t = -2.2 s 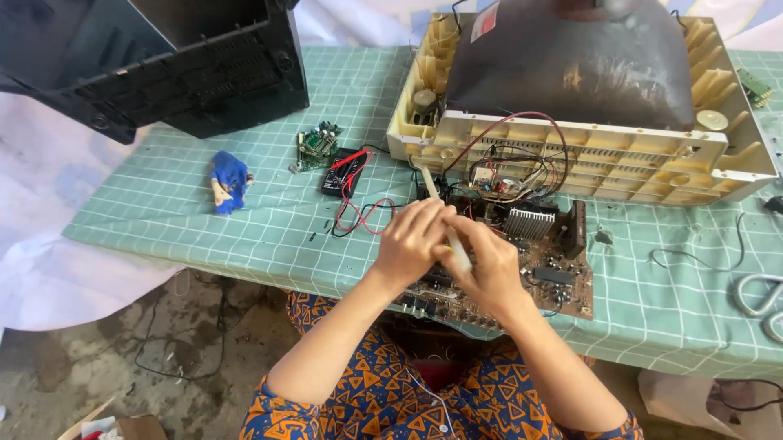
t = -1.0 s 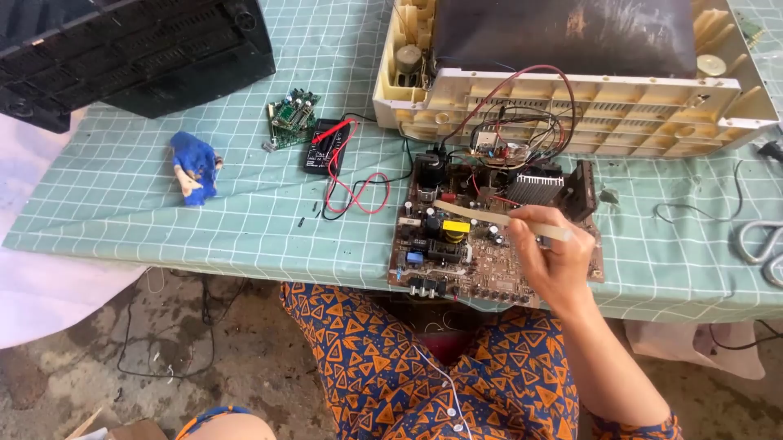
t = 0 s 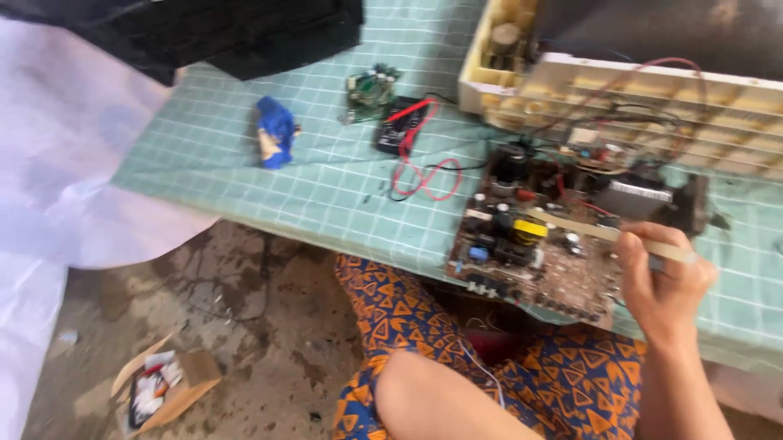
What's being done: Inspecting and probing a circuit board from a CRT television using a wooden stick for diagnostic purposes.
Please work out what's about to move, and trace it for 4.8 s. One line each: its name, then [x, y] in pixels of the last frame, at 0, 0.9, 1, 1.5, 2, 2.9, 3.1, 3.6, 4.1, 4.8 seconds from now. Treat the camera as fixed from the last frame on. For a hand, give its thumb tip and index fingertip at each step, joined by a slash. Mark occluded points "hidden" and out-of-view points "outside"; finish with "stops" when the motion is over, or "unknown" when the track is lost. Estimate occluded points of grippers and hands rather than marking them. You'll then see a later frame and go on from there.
long pale translucent stick: [608, 233] [618, 238] [620, 240] [626, 238] [631, 244] [659, 254] [659, 254] [669, 259] [664, 256] [662, 258]
right hand: [630, 233]/[633, 226] [652, 250]/[653, 238] [657, 254]/[655, 243] [675, 256]/[669, 251] [693, 256]/[684, 251] [731, 263]/[710, 268] [730, 262]/[708, 267] [742, 269]/[720, 269] [734, 264]/[710, 268] [732, 264]/[711, 268]

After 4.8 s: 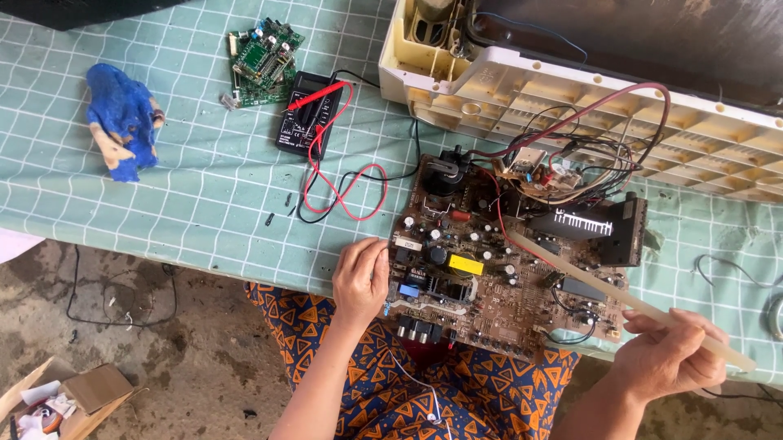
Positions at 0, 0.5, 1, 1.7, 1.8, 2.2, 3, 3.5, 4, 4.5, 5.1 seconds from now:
long pale translucent stick: [628, 301] [625, 302] [612, 322] [607, 324] [608, 327] [605, 327] [605, 326] [605, 325] [598, 326] [600, 337] [591, 331]
right hand: [696, 318]/[677, 321] [695, 321]/[673, 320] [682, 362]/[664, 350] [568, 301]/[578, 289] [575, 301]/[581, 296] [568, 299]/[575, 292] [571, 288]/[577, 295] [568, 287]/[574, 296] [565, 294]/[570, 291] [567, 305]/[576, 299] [562, 301]/[570, 294]

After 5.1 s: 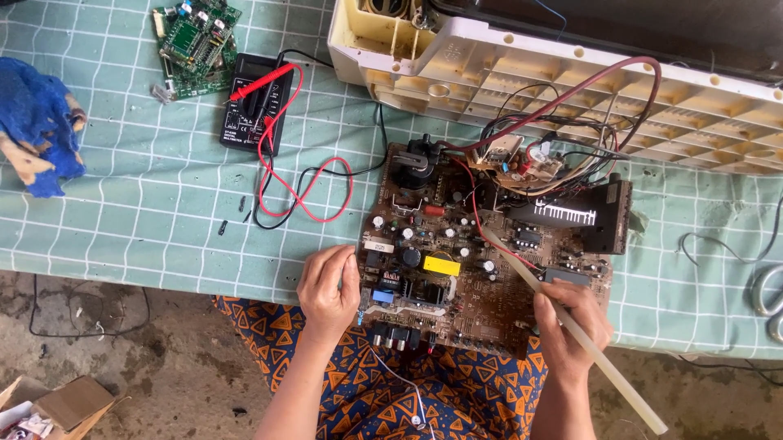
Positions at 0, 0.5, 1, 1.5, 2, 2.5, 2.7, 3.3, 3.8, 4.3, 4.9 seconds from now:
long pale translucent stick: [569, 325] [580, 332] [573, 327] [572, 327] [573, 329] [569, 330] [569, 330] [564, 329] [564, 341] [568, 331] [582, 331]
right hand: [539, 294]/[547, 288] [548, 296]/[555, 292] [543, 293]/[550, 286] [540, 301]/[546, 288] [543, 300]/[551, 289] [537, 302]/[542, 291] [538, 300]/[543, 291] [534, 297]/[539, 289] [526, 305]/[530, 290] [540, 304]/[546, 296] [554, 303]/[561, 295]

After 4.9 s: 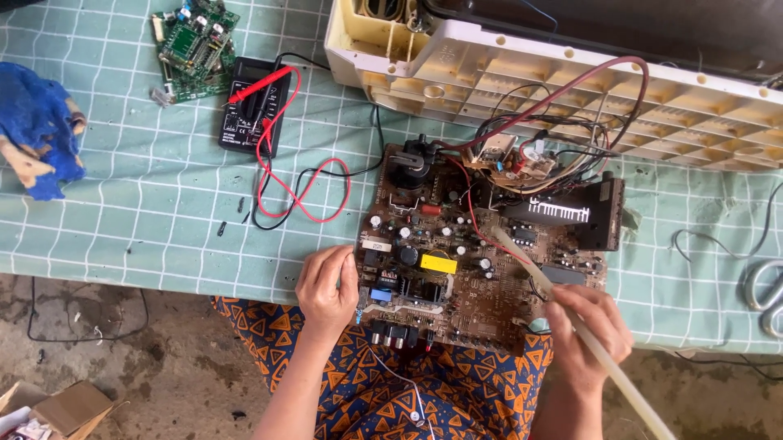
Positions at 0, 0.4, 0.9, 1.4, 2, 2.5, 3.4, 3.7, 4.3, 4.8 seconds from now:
long pale translucent stick: [581, 330] [591, 334] [598, 341] [589, 343] [585, 342] [592, 335] [621, 257] [627, 245] [648, 330] [595, 334]
right hand: [553, 303]/[559, 295] [566, 314]/[568, 306] [565, 309]/[567, 306] [548, 303]/[554, 300] [542, 309]/[567, 301] [555, 308]/[572, 304] [571, 257]/[588, 229] [571, 248]/[585, 235] [588, 308]/[614, 301] [546, 314]/[572, 313]

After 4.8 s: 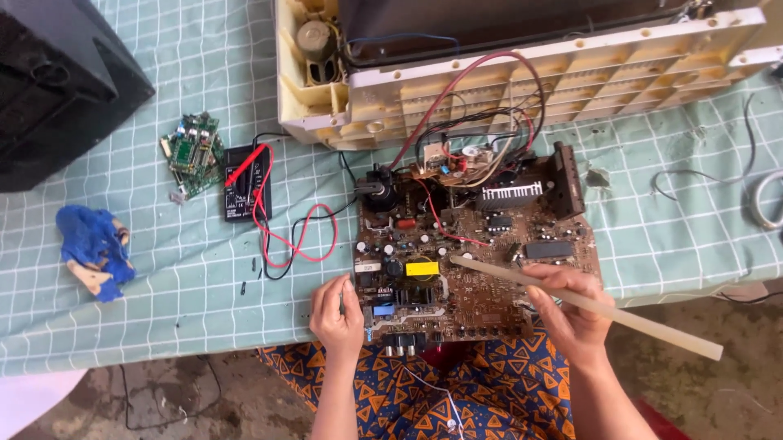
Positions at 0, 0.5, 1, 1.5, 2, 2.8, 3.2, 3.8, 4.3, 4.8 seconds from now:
long pale translucent stick: [577, 299] [555, 311] [532, 299] [514, 299] [507, 325] [562, 299] [560, 276] [579, 340] [568, 349] [568, 345]
right hand: [528, 292]/[549, 284] [510, 285]/[524, 287] [488, 275]/[499, 273] [482, 280]/[486, 277] [482, 327]/[482, 317] [512, 275]/[516, 267] [512, 263]/[511, 260] [528, 319]/[536, 314] [519, 328]/[522, 320] [523, 324]/[528, 319]

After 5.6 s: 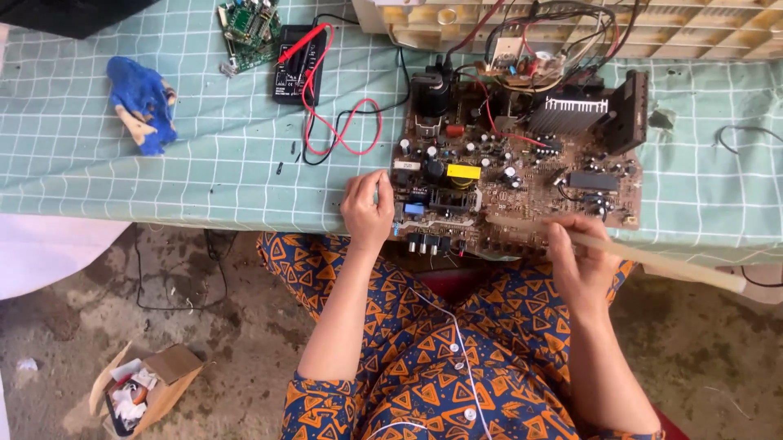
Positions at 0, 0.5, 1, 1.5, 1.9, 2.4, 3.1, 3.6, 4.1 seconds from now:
long pale translucent stick: [609, 247] [607, 237] [605, 234] [603, 235] [607, 224] [592, 200] stops
right hand: [553, 227]/[554, 224] [550, 218]/[554, 215] [543, 217]/[548, 212] [542, 216]/[547, 211] [546, 211]/[552, 206] [536, 203]/[540, 198] stops

